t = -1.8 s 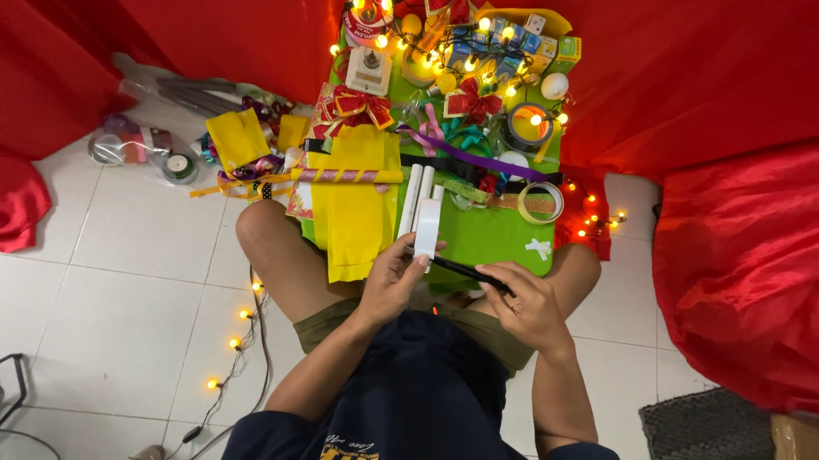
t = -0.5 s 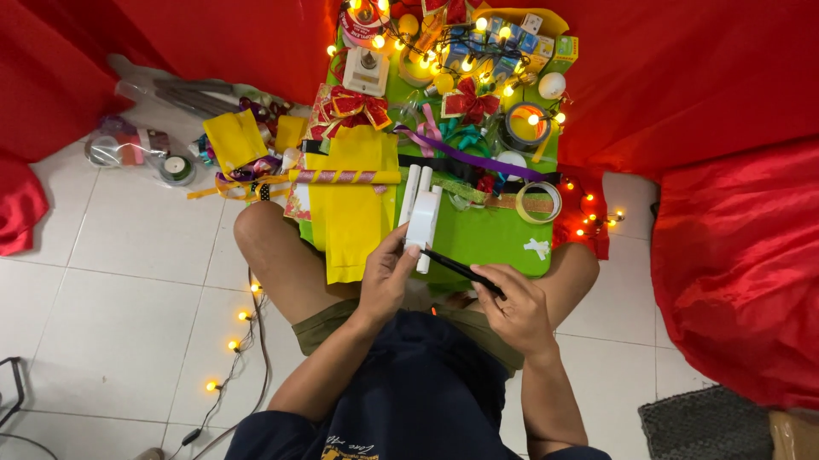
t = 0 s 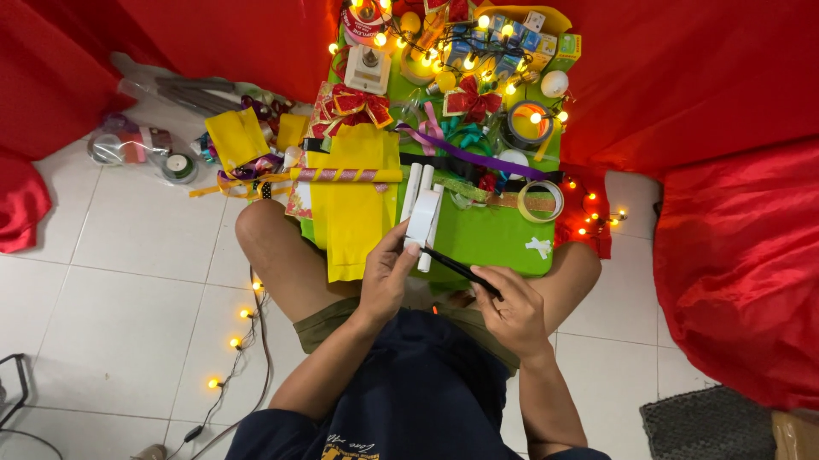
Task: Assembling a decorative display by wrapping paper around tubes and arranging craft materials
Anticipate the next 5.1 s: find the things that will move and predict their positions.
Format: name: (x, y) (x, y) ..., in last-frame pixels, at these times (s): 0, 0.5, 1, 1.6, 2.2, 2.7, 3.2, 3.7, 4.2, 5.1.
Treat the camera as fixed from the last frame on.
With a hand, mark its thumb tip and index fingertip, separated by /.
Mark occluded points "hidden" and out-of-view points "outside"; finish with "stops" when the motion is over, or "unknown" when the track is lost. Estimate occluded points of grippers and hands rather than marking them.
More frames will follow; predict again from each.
white double-sided tape roll: (422, 221) (423, 219) (419, 219) (387, 210) (400, 215) (421, 226) (430, 227) (450, 242) (479, 238) (462, 235)
black craft knife: (459, 268) (457, 267) (455, 265) (510, 223) (513, 210) (502, 224) stops
small piece of white tape: hidden hidden hidden hidden hidden hidden (438, 247) (495, 241) (511, 246) (501, 243)
left hand: (416, 247)/(420, 217) (415, 248)/(418, 218) (411, 247)/(414, 218) (380, 235)/(381, 209) (391, 238)/(392, 215) (419, 242)/(418, 218) (434, 250)/(432, 223) (462, 261)/(457, 236) (480, 231)/(468, 203) (358, 184)/(370, 169)
right hand: (476, 281)/(469, 266) (474, 279)/(468, 265) (472, 279)/(469, 264) (512, 245)/(526, 232) (507, 233)/(515, 222) (455, 253)/(454, 247) (443, 249)/(439, 247) (502, 246)/(498, 245) (517, 249)/(516, 247) (507, 249)/(504, 245)

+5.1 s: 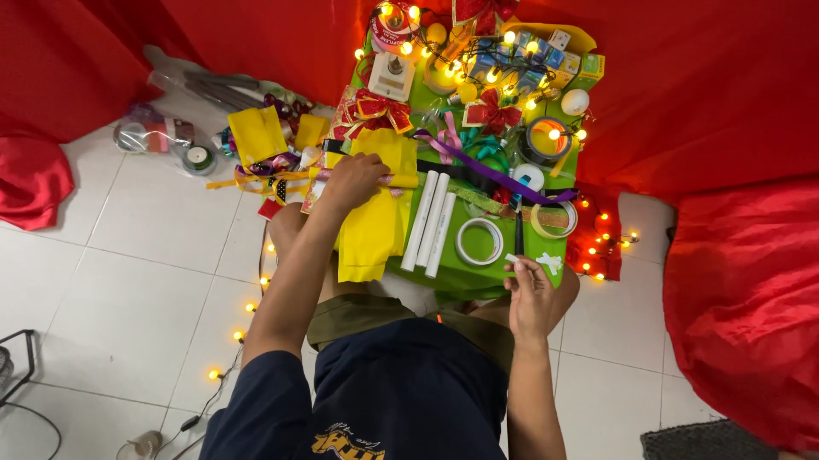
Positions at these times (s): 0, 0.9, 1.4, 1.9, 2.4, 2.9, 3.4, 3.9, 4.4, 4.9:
yellow tube with pink ribbon: (366, 179) (400, 200) (420, 287) (420, 310) (420, 316) stops
small piece of white tape: (512, 258) (512, 265) (493, 274) (466, 272) (465, 274) (464, 275) (475, 270) (466, 275) stops
left hand: (373, 188)/(386, 174) (409, 213)/(414, 187) (431, 281)/(441, 265) (437, 297)/(449, 277) (439, 308)/(449, 288) stops
right hand: (518, 265)/(515, 260) (520, 269)/(514, 268) (497, 277)/(500, 276) (478, 285)/(471, 288) (474, 282)/(469, 292) (473, 284)/(467, 291) (483, 272)/(487, 276) (481, 283)/(473, 293) (499, 287)/(468, 290) (489, 289)/(468, 288)

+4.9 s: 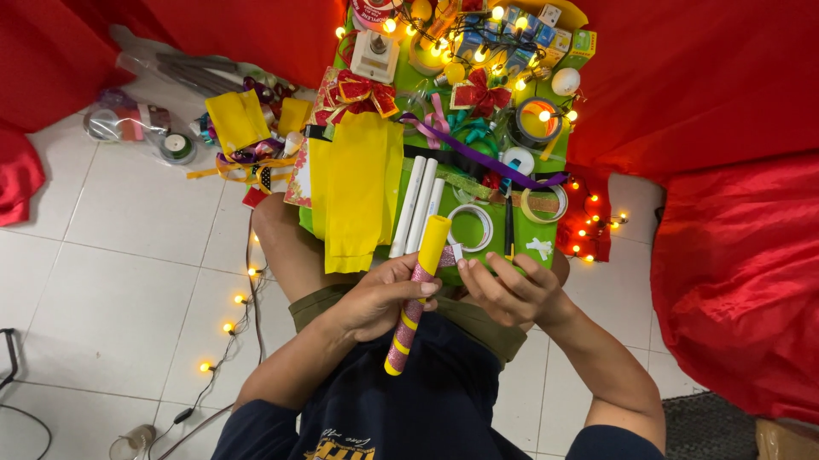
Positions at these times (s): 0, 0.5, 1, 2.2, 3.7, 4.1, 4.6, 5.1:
yellow tube with pink ribbon: (417, 295) (418, 295) (418, 295) (416, 293) (415, 284) stops
small piece of white tape: (458, 253) (460, 253) (460, 253) (455, 255) hidden hidden (443, 240) (446, 241)
right hand: (483, 266)/(462, 266) (471, 267)/(464, 264) (471, 268)/(465, 262) (449, 255)/(450, 275) (440, 246)/(437, 241) (443, 244)/(441, 247) (446, 246)/(440, 257) (465, 243)/(448, 259)

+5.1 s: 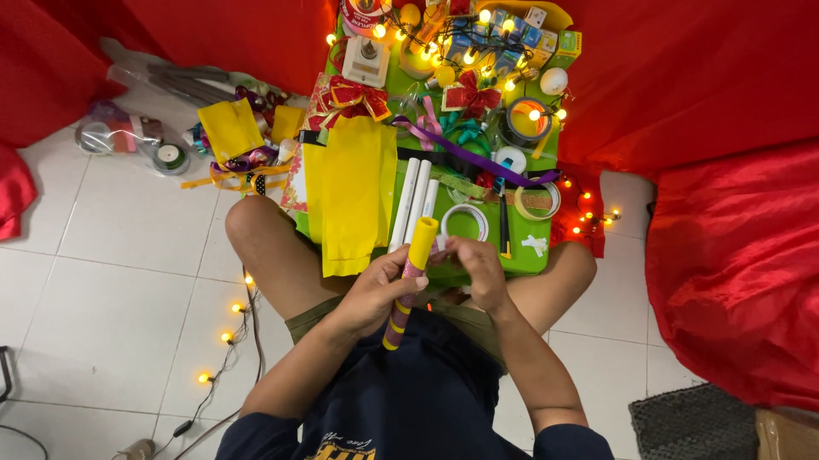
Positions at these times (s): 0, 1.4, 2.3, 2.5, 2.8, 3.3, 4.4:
yellow tube with pink ribbon: (409, 284) (401, 246) (411, 211) (410, 211) (408, 212) (410, 212) (421, 231)
left hand: (428, 289)/(437, 266) (414, 239)/(421, 225) (383, 181)/(416, 176) (392, 182)/(420, 179) (395, 182)/(419, 181) (399, 181)/(407, 166) (433, 226)/(427, 197)
right hand: (460, 244)/(444, 260) (440, 236)/(433, 220) (406, 256)/(416, 231) (410, 255)/(414, 228) (410, 255)/(414, 230) (409, 258)/(414, 233) (413, 283)/(423, 255)

